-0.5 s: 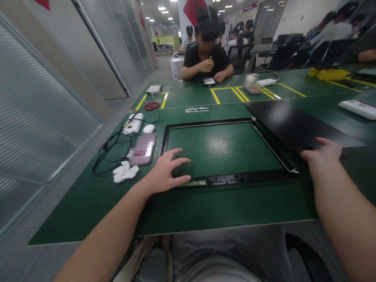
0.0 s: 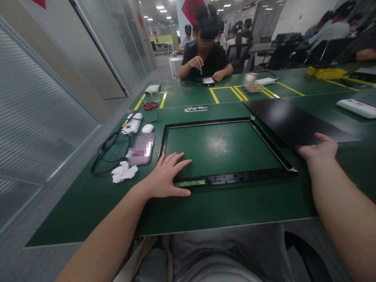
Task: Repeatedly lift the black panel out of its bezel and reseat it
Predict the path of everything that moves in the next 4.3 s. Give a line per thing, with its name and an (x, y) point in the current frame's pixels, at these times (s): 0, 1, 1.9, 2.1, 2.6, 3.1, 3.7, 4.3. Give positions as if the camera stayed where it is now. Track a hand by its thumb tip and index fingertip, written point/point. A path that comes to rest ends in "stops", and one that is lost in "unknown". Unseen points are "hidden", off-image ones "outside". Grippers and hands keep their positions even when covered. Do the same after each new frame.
black flat display panel: (291, 122) (297, 118) (251, 123) (246, 127) (224, 144) (207, 144) (212, 143) (214, 143)
left hand: (189, 194)/(191, 161) (191, 187)/(190, 163) (148, 134)/(170, 138) unknown
right hand: (312, 135)/(310, 125) (300, 133)/(308, 128) (323, 126)/(319, 122) unknown

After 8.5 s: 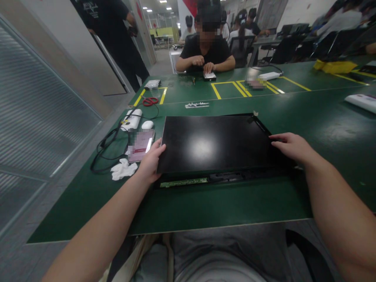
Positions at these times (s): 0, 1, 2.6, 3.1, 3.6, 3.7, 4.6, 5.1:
left hand: (168, 147)/(168, 137) (168, 147)/(167, 138) (167, 148)/(167, 138) (168, 148)/(167, 138) (169, 149)/(166, 142) (169, 152)/(167, 145) (169, 153)/(168, 149) (170, 154)/(168, 145)

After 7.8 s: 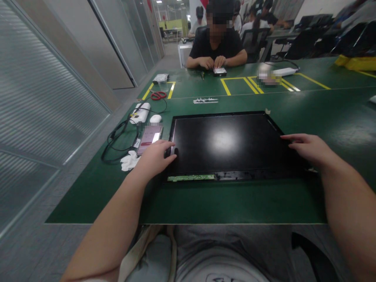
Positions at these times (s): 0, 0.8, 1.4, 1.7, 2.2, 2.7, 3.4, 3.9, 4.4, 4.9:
black flat display panel: (230, 142) (228, 142) (227, 142) (228, 143) (228, 142) (226, 136) stops
left hand: (173, 155)/(175, 146) (174, 154)/(176, 146) (174, 154)/(175, 147) (173, 153)/(176, 145) (167, 153)/(174, 144) (165, 137)/(158, 131) (173, 138)/(164, 131) (173, 140)/(166, 134) (177, 139)/(170, 135) (171, 136)/(178, 124)

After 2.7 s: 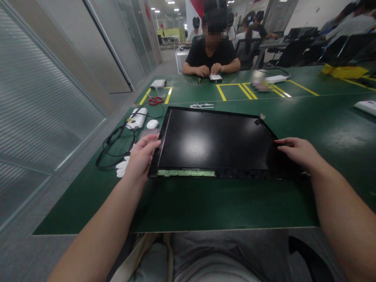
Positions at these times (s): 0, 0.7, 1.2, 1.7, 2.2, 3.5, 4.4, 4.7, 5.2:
black flat display panel: (222, 141) (223, 141) (222, 142) (222, 141) (221, 139) (221, 136) (222, 136) (222, 136) (224, 133)
black bezel frame with green circuit board: (223, 143) (223, 145) (226, 147) stops
left hand: (162, 143)/(155, 137) (169, 144)/(160, 136) (170, 145)/(163, 139) (174, 144)/(167, 140) (167, 141)/(175, 130) (175, 152)/(178, 127) (175, 153)/(178, 128) (175, 153)/(178, 128) (174, 154)/(176, 125)

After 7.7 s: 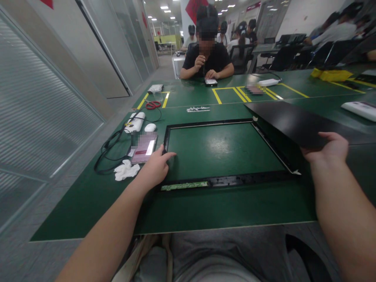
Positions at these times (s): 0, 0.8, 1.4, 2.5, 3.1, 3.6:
black flat display panel: (303, 125) (295, 124) (293, 123) (254, 117) (210, 143) (213, 145)
left hand: (165, 164)/(175, 154) (166, 165)/(175, 155) (165, 164)/(175, 155) (150, 134)/(163, 135) (154, 143)/(160, 130) (159, 145)/(163, 135)
right hand: (317, 135)/(324, 133) (305, 138)/(310, 132) (304, 138)/(308, 132) (322, 125)/(307, 117) (277, 142)/(270, 137) (280, 141)/(276, 137)

